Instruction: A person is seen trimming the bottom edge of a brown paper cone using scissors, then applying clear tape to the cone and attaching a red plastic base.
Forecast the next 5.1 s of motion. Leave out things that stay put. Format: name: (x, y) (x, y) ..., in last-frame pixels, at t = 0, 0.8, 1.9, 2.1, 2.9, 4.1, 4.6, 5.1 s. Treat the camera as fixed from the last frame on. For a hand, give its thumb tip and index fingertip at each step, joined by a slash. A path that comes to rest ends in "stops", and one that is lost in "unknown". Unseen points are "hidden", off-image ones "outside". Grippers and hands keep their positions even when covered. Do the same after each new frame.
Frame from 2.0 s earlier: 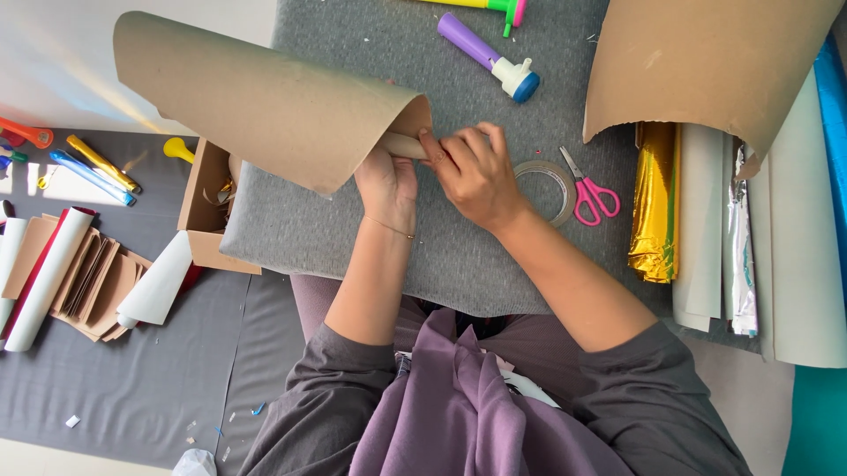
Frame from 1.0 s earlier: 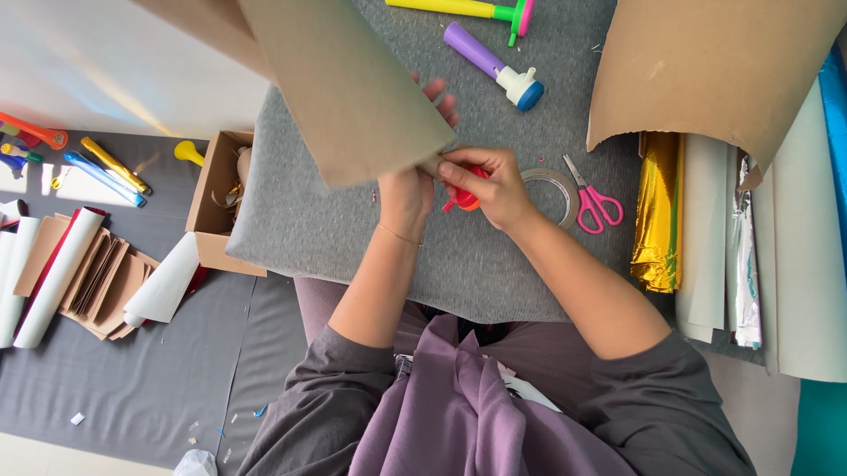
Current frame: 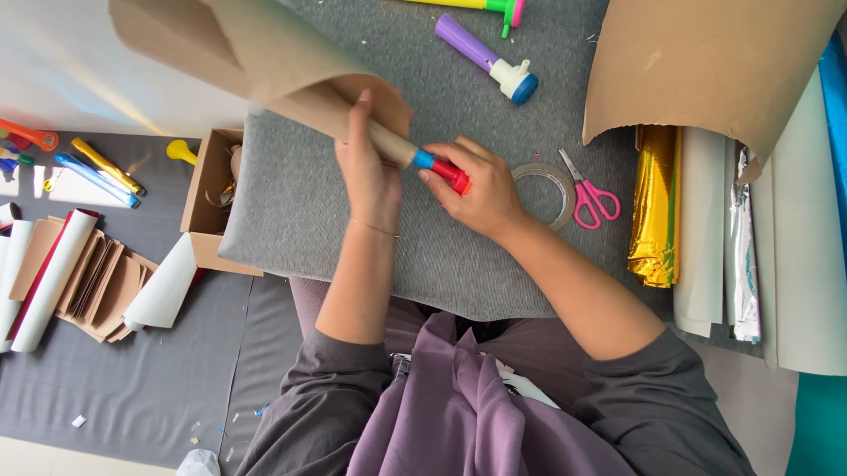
curled brown paper sheet: (271, 63) (233, 30) (594, 176) (589, 182) (477, 89) (469, 76) (607, 50) (600, 136)
blue toy horn with red base: (430, 163) (455, 103) (414, 97) stops
left hand: (365, 102)/(367, 86) (294, 124)/(280, 116) (433, 175)/(438, 171) (411, 169)/(436, 184) (399, 144)/(405, 148) (390, 135)/(398, 163) (483, 122)/(489, 93) (511, 148)/(507, 88)
right hand: (426, 175)/(427, 151) (485, 138)/(487, 111) (626, 237)/(693, 200) (630, 239)/(691, 200) outside unknown

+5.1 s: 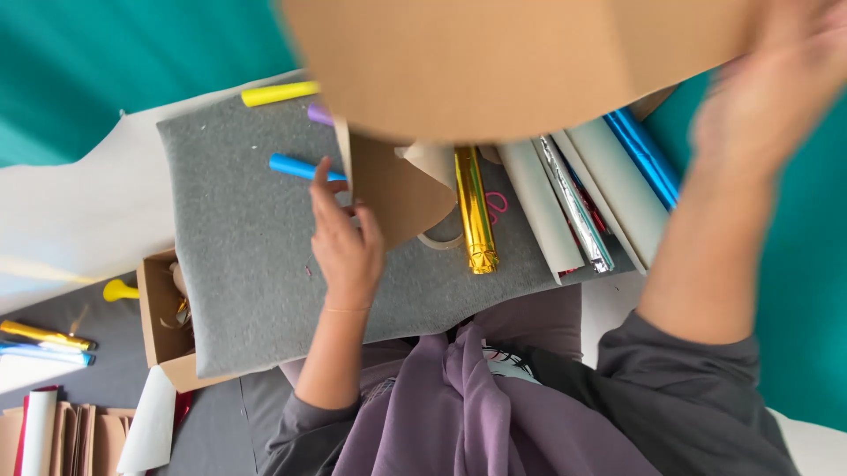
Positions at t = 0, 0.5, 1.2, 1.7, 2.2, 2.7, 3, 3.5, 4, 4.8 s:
curled brown paper sheet: (397, 185) (371, 257) hidden hidden hidden (617, 71) stops
creased brown paper sheet: hidden (335, 119) (405, 140) (688, 166) (602, 159) (365, 173) (278, 197) (290, 203) (288, 207) (351, 218)
left hand: (356, 210)/(326, 170) (365, 209)/(329, 173) (347, 208)/(300, 166) (556, 76)/(494, 19) (469, 175)/(445, 121) (419, 310)/(403, 240) (313, 260)/(317, 245) (294, 269)/(299, 257) (291, 274)/(293, 262) (178, 255)/(213, 243)

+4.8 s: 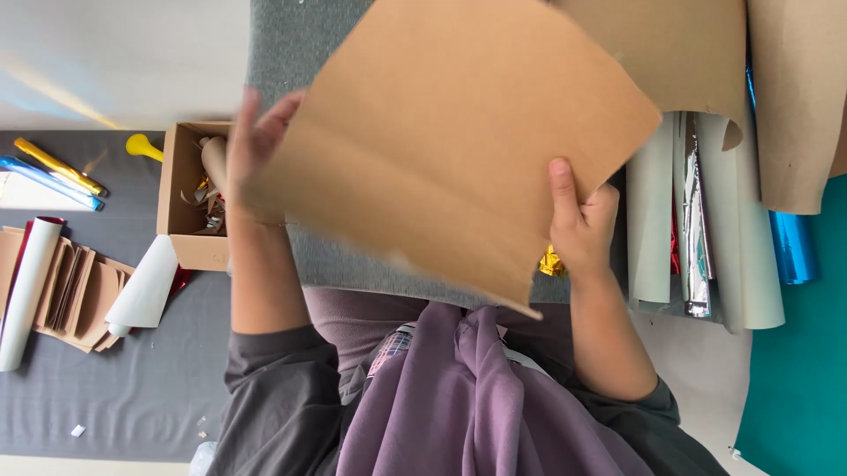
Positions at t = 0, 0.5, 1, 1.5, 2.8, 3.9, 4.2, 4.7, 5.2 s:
creased brown paper sheet: (457, 145) (413, 97) (279, 95) (216, 104) (261, 128) (297, 101) (269, 96) (284, 93) (285, 92)
blue toy horn with red base: (453, 109) (453, 109) (453, 109) (425, 95) (340, 167) (429, 212) (425, 200) (447, 203) (470, 205)
left hand: (265, 111)/(297, 113) (385, 177)/(382, 167) (317, 160)/(311, 150) (267, 170)/(286, 158) (378, 181)/(368, 177) (387, 173)/(387, 172) (375, 162)/(367, 154) (383, 165)/(372, 159) (397, 162)/(386, 156)
right hand: (560, 170)/(543, 186) (536, 152)/(526, 140) (522, 172)/(524, 163) (468, 143)/(468, 120) (407, 207)/(400, 180) (431, 221)/(429, 210) (446, 204)/(443, 185) (438, 190)/(426, 192) (433, 202)/(431, 188)

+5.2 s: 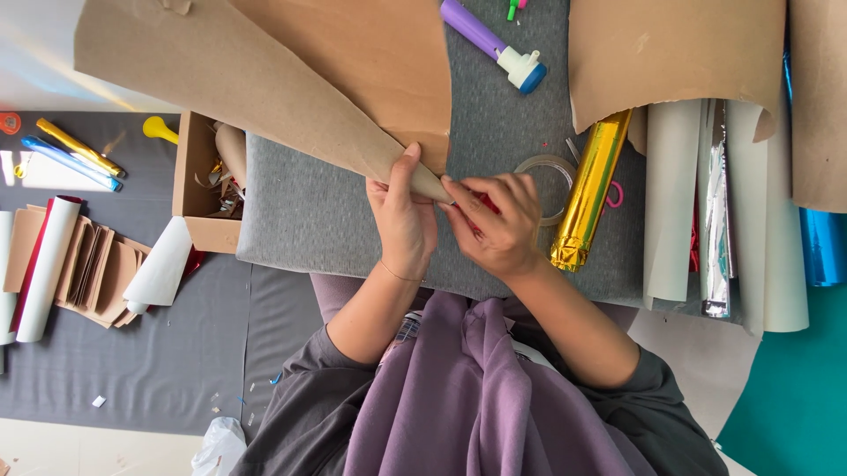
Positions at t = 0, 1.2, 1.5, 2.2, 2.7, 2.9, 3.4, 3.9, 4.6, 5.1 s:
creased brown paper sheet: (291, 79) (298, 84) (298, 84) (322, 83) (270, 75) (295, 68) (346, 90) (356, 84) (395, 59) (408, 26)
blue toy horn with red base: (484, 201) (466, 214) (477, 216) (473, 234) (518, 212) (506, 229) (474, 272) (468, 243) (460, 188) (441, 215)
roll of clear tape: (544, 190) (544, 190) (544, 190) (544, 190) (544, 190) (544, 190) (544, 190) (544, 190) (544, 190) (520, 167)
left hand: (408, 153)/(398, 147) (401, 124)/(405, 132) (397, 130)/(409, 132) (384, 128)/(404, 122) (391, 121)/(409, 131) (412, 121)/(420, 123) (350, 143)/(402, 117) (377, 97)/(399, 84) (379, 27)/(403, 17) (416, 37)/(438, 42)
right hand: (446, 196)/(443, 181) (441, 206)/(446, 188) (446, 209)/(449, 199) (464, 209)/(447, 211) (448, 185)/(454, 162) (459, 192)/(458, 186) (456, 228)/(430, 243) (502, 190)/(476, 166) (555, 306)/(562, 311) (538, 167)/(532, 167)

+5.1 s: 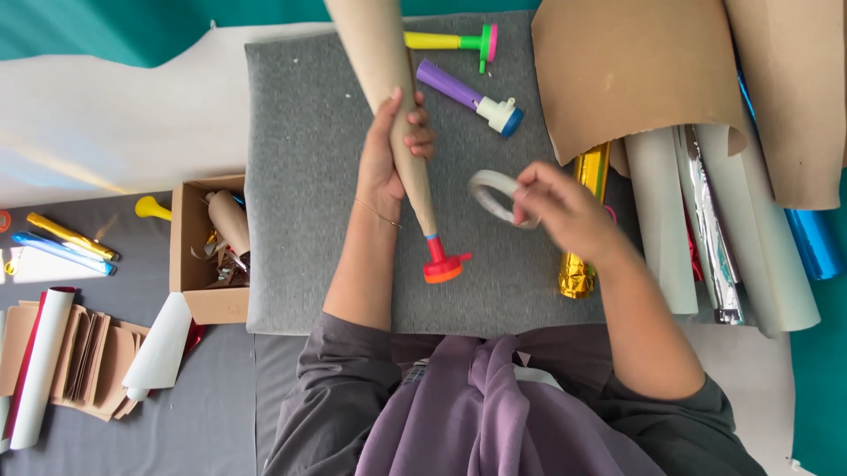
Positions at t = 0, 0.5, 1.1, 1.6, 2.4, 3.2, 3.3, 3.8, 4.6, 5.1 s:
creased brown paper sheet: (386, 86) (420, 52) (430, 58) (391, 63) (362, 55) (396, 59) (404, 59) (399, 67) (395, 68) (378, 65)
blue toy horn with red base: (437, 251) (429, 257) (439, 238) (430, 240) (424, 241) (428, 236) (425, 235) (406, 243) (411, 241) (447, 223)
roll of clear tape: (504, 198) (487, 119) (497, 112) (462, 99) (433, 83) (491, 120) (482, 132) (475, 143) (474, 95) (446, 88)
gold foil roll: (585, 212) (585, 212) (585, 212) (585, 212) (632, 191) (627, 180) stops
left hand: (395, 94)/(416, 96) (434, 87)/(451, 99) (444, 82)/(457, 95) (406, 83)/(421, 91) (373, 81)/(396, 82) (408, 83)/(426, 91) (409, 89)/(428, 96) (401, 103)/(420, 106) (400, 89)/(417, 96) (398, 76)/(412, 81)
right hand: (522, 196)/(516, 196) (523, 78)/(504, 88) (531, 75)/(515, 92) (560, 130)/(554, 107) (531, 144)/(525, 165) (510, 102)/(488, 127) (495, 111)/(478, 137) (506, 138)/(471, 145) (492, 128)/(468, 122) (461, 135)/(452, 111)

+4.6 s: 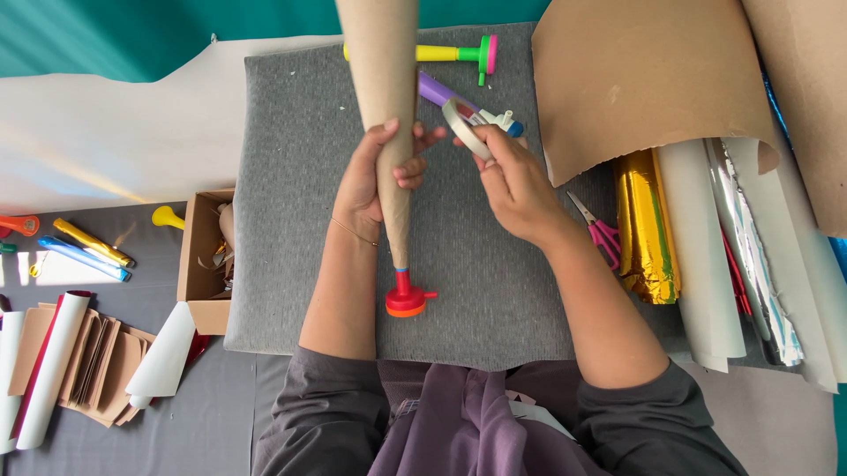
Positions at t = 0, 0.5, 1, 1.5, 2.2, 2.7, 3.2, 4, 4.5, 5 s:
creased brown paper sheet: (386, 99) (365, 97) (376, 101) (377, 103) (378, 104) (379, 103) (370, 102) (375, 102) (356, 100) (349, 101)
blue toy horn with red base: (402, 283) (440, 266) (451, 264) (453, 264) (455, 264) (455, 264) (458, 261) (481, 259) (486, 258) (482, 267)
roll of clear tape: (468, 131) (440, 121) (443, 125) (444, 125) (444, 122) (445, 125) (441, 120) (434, 100) (434, 110) (436, 110)
left hand: (390, 121)/(411, 127) (386, 109)/(404, 113) (408, 114)/(417, 118) (410, 117)/(419, 118) (412, 116)/(422, 118) (413, 119)/(422, 119) (408, 117)/(415, 117) (430, 131)/(434, 125) (400, 124)/(411, 122) (380, 120)/(398, 119)
right hand: (490, 165)/(463, 158) (458, 169)/(448, 144) (453, 157)/(451, 141) (462, 159)/(455, 143) (459, 157)/(453, 141) (457, 158)/(454, 142) (463, 159)/(461, 130) (453, 156)/(456, 155) (454, 158)/(466, 144) (453, 154)/(450, 136)

